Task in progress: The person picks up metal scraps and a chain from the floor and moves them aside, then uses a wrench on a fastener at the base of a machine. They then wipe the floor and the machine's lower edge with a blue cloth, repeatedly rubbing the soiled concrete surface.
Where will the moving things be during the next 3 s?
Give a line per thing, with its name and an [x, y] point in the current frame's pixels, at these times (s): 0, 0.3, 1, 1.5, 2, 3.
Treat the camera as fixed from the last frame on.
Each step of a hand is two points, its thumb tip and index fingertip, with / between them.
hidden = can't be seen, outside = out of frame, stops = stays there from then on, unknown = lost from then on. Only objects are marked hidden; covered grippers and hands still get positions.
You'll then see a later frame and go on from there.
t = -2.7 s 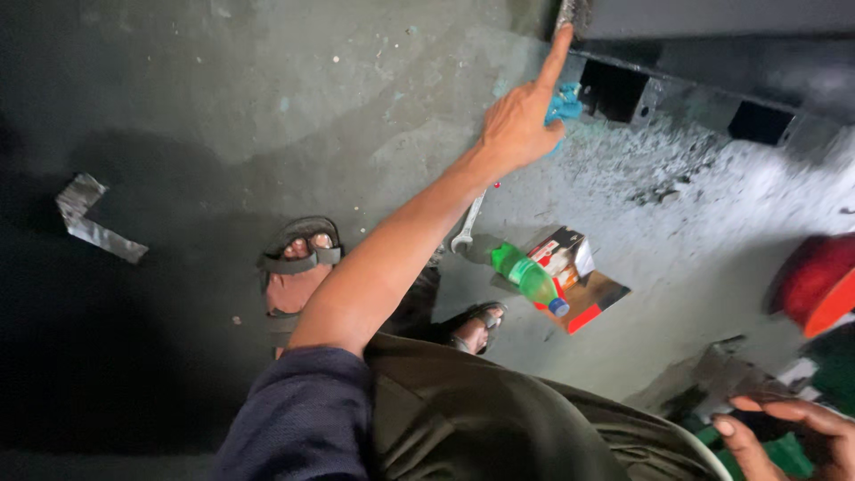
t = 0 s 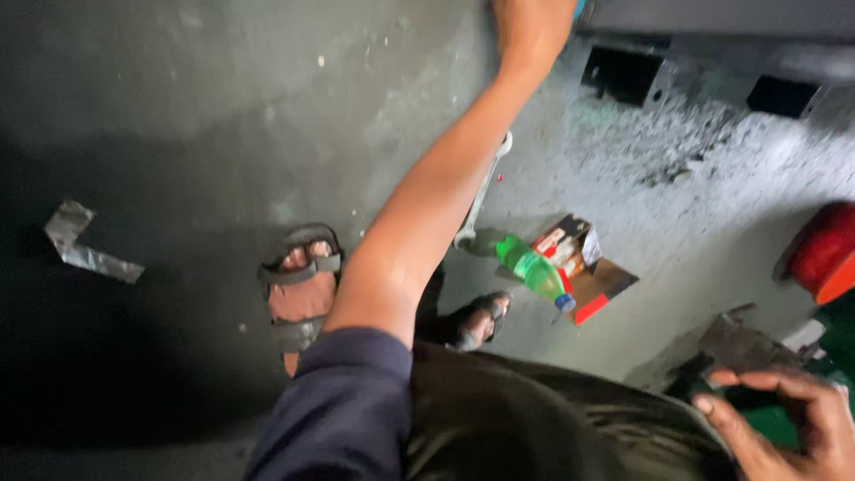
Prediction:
blue cloth: hidden [565, 40] [584, 88] [592, 97] [558, 116] hidden
right hand: [703, 387]/[757, 390] [706, 396]/[761, 399] [692, 403]/[746, 413] [687, 405]/[737, 407] [664, 406]/[715, 404] [610, 381]/[600, 367]

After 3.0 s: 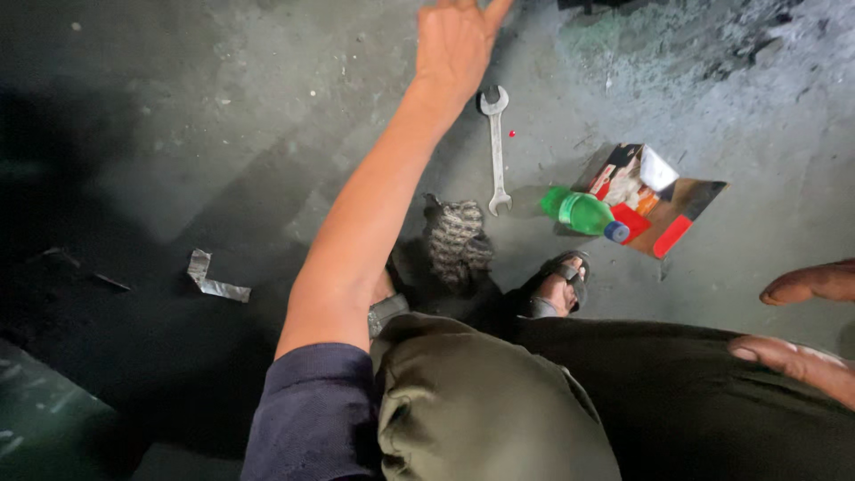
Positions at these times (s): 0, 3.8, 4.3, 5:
blue cloth: hidden outside [316, 117] [334, 114]
left hand: [466, 21]/outside outside unknown
right hand: [777, 327]/[761, 314] outside [317, 26]/outside outside

